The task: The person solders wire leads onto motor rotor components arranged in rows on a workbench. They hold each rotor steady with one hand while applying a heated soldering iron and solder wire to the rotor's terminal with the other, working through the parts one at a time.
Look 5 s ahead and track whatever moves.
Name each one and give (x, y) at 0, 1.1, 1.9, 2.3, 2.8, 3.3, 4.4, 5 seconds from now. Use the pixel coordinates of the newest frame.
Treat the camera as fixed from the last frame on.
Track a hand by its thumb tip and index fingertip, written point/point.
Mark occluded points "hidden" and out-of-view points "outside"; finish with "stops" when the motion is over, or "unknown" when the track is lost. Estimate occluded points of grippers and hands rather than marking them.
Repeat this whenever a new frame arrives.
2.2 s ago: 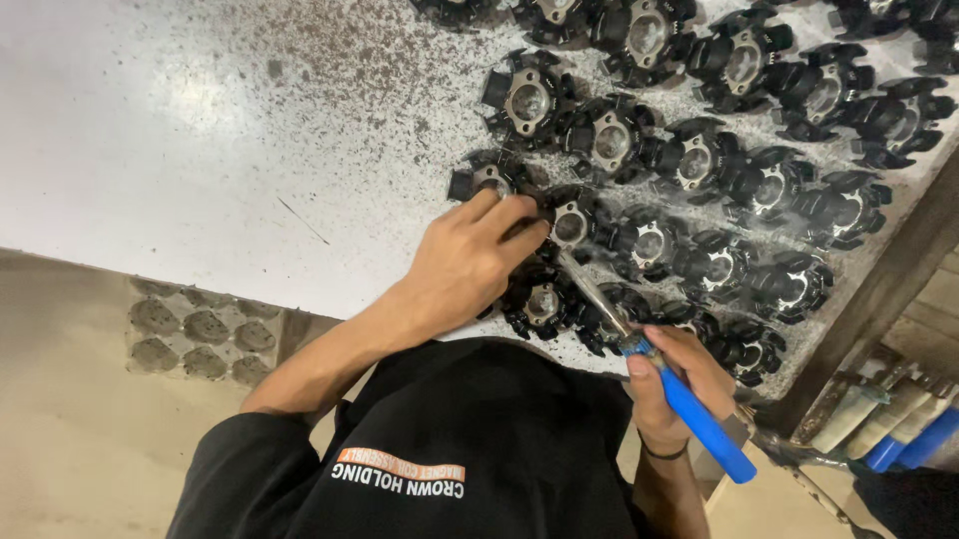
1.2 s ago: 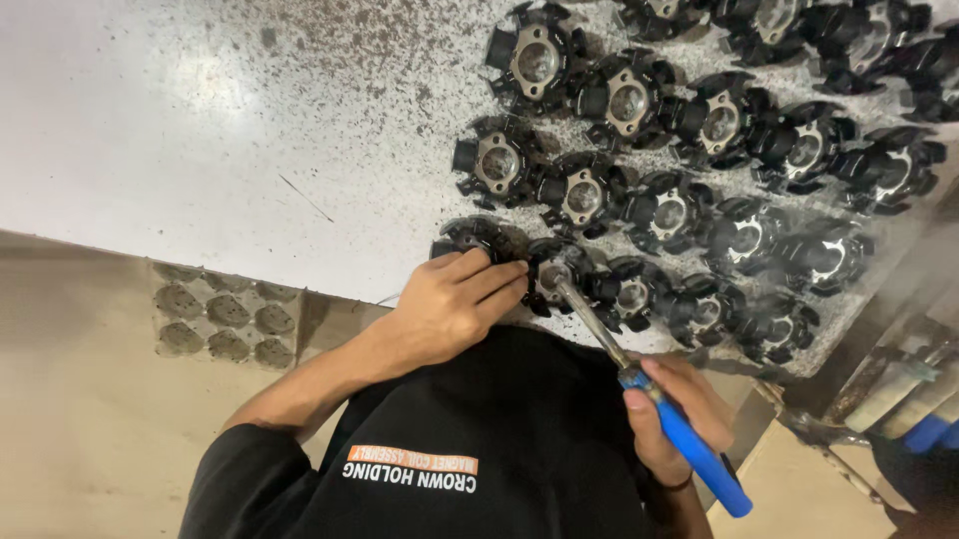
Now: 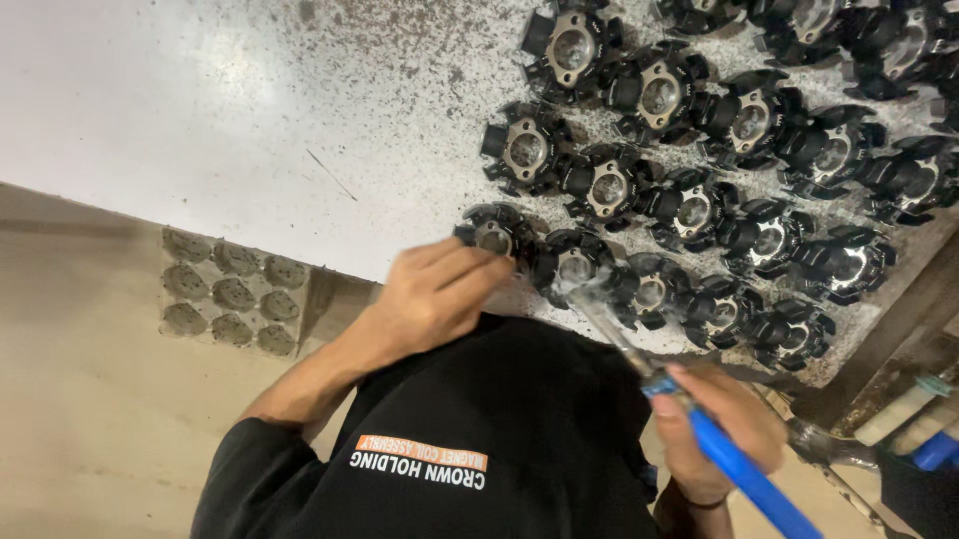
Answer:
soldering iron with blue handle: (677, 404) (547, 388) (632, 292) (636, 272) (631, 293) (605, 288) (678, 193) (656, 178)
thin solder wire: hidden hidden (331, 229) (332, 227) (340, 236) (338, 237) (331, 150) (357, 161)
left hand: (484, 282)/(508, 263) (444, 292)/(466, 265) (462, 156)/(477, 143) (470, 162)/(487, 145) (453, 189)/(484, 155) (460, 192)/(484, 163) (501, 28)/outside (524, 73)/(537, 44)
right hand: (657, 388)/(678, 361) (536, 381)/(545, 352) (638, 306)/(647, 267) (639, 286)/(654, 250) (638, 308)/(649, 274) (606, 298)/(618, 264) (701, 224)/(704, 179) (666, 195)/(680, 154)

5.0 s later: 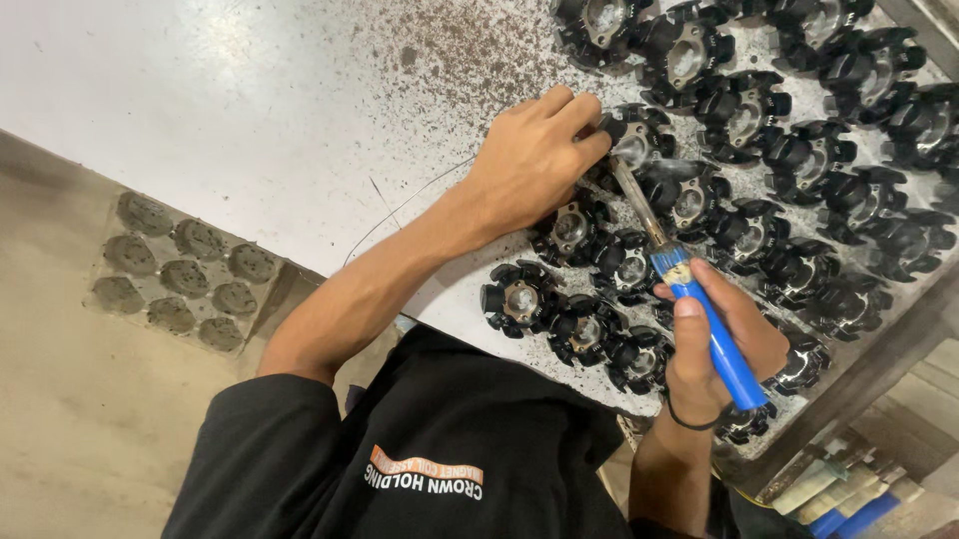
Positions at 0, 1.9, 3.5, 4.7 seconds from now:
soldering iron with blue handle: (682, 280) (799, 223) (843, 83) (900, 61)
thin solder wire: (408, 199) (321, 147) (395, 107) (357, 149)
left hand: (580, 161)/(598, 142) outside outside outside
right hand: (690, 297)/(703, 265) (820, 239)/(818, 211) (863, 97)/(867, 70) (933, 63)/(927, 32)

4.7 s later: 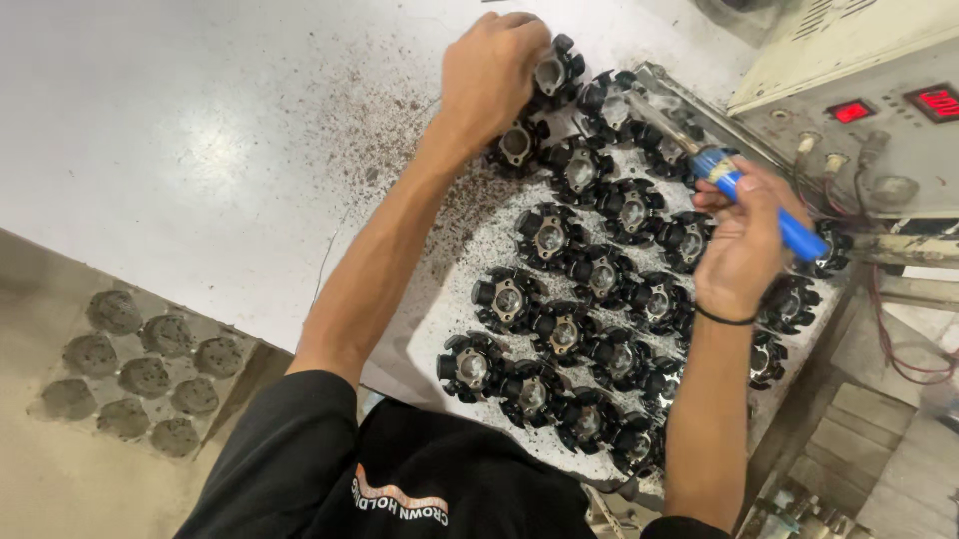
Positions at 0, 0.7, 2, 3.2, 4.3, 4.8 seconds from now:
soldering iron with blue handle: (724, 175) (628, 136) (599, 214) (602, 202) (580, 218) (586, 217)
thin solder wire: (330, 247) (346, 209) (332, 238) (334, 206) (337, 235) (346, 227)
left hand: (542, 44)/(549, 50) (516, 62)/(529, 59) (468, 139)/(489, 131) (492, 98)/(517, 89) (482, 135)/(491, 134) (481, 139)/(488, 137)
right hand: (743, 176)/(735, 157) (643, 137)/(634, 120) (617, 223)/(609, 201) (616, 207)/(607, 186) (578, 230)/(581, 200) (580, 232)/(586, 202)

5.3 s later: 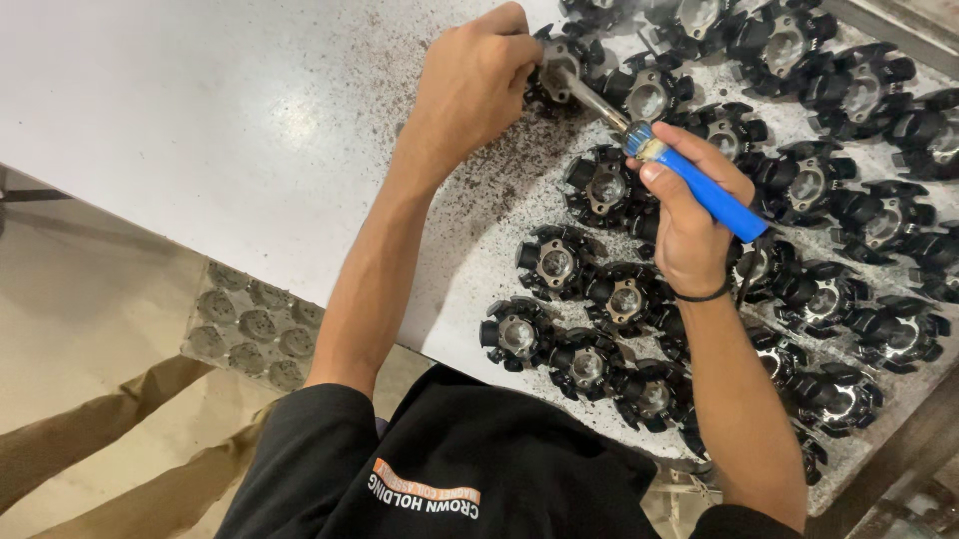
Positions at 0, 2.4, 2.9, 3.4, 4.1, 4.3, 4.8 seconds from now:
soldering iron with blue handle: (659, 153) (700, 53) (709, 52) (791, 91) (786, 99) stops
thin solder wire: hidden (385, 138) hidden hidden (351, 241) (354, 244) (354, 249)
left hand: (523, 62)/(534, 58) outside unknown
right hand: (649, 170)/(657, 131) (705, 69)/(707, 28) (725, 62)/(730, 20) (792, 103)/(803, 67) (792, 111)/(796, 76) (787, 115)/(792, 79) (795, 117)/(803, 81)

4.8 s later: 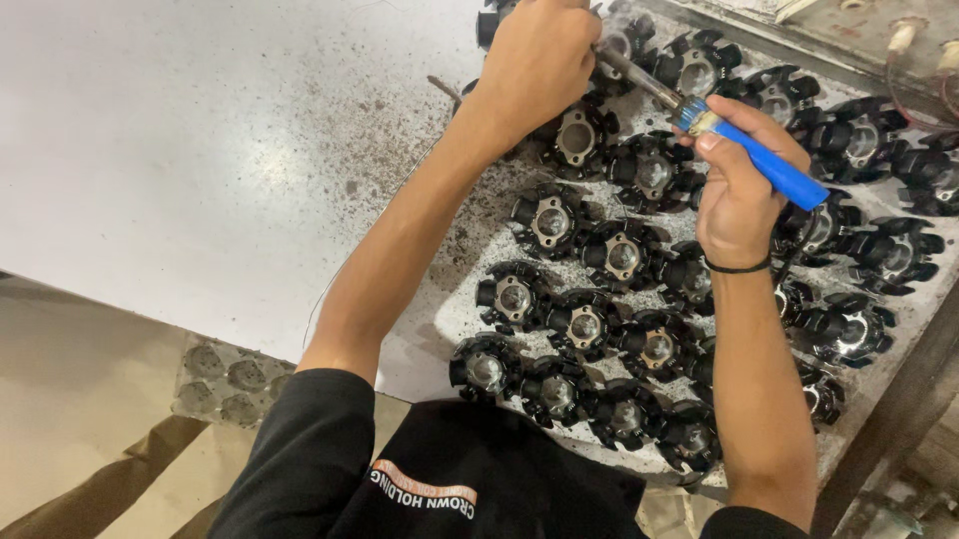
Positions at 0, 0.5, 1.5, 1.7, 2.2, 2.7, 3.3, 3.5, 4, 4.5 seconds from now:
soldering iron with blue handle: (707, 126) (709, 121) (667, 213) (664, 216) (671, 214) (667, 213) (646, 306) (638, 303) (637, 311) (645, 310)
thin solder wire: (319, 302) (332, 284) (357, 249) hidden hidden hidden (362, 295) (372, 293) hidden hidden
right hand: (716, 138)/(719, 104) (717, 134)/(719, 98) (670, 227)/(669, 194) (668, 228)/(668, 197) (675, 231)/(677, 196) (673, 229)/(674, 195) (649, 317)/(658, 282) (638, 321)/(648, 288) (641, 323)/(643, 292) (648, 326)/(655, 291)

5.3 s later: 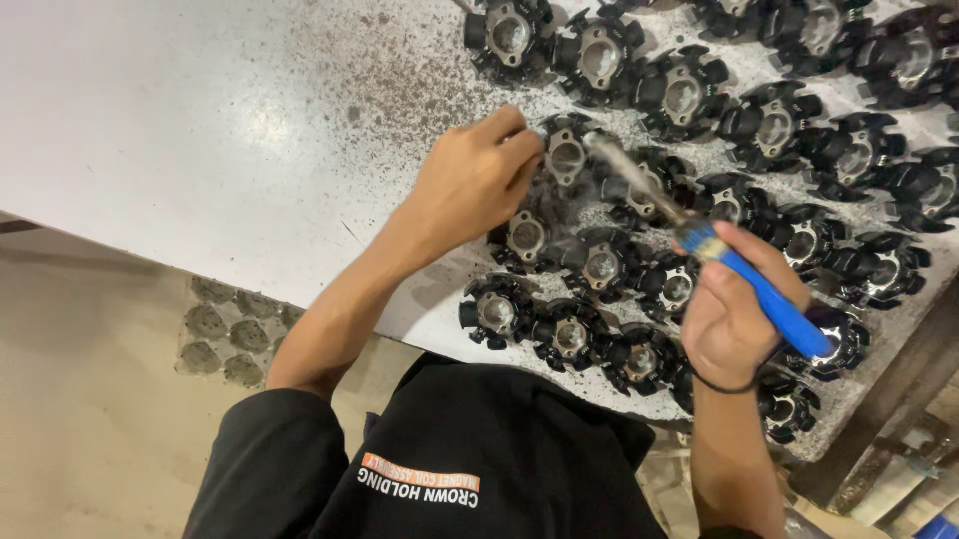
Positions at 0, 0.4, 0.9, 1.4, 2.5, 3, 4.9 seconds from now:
soldering iron with blue handle: (710, 249) (611, 327) (615, 319) (617, 324) (587, 412) (591, 392) outside
thin solder wire: (364, 244) (360, 288) (350, 312) (348, 315) (477, 320) (472, 313) (623, 511)
left hand: (530, 165)/(530, 156) (487, 246)/(501, 232) (486, 256)/(504, 237) (488, 252)/(502, 237) (453, 335)/(469, 320) (463, 338)/(473, 317) (615, 512)/(621, 508)
right hand: (710, 281)/(718, 240) (613, 348)/(624, 313) (618, 338)/(621, 303) (621, 343)/(626, 306) (590, 428)/(593, 394) (591, 407)/(589, 372) outside

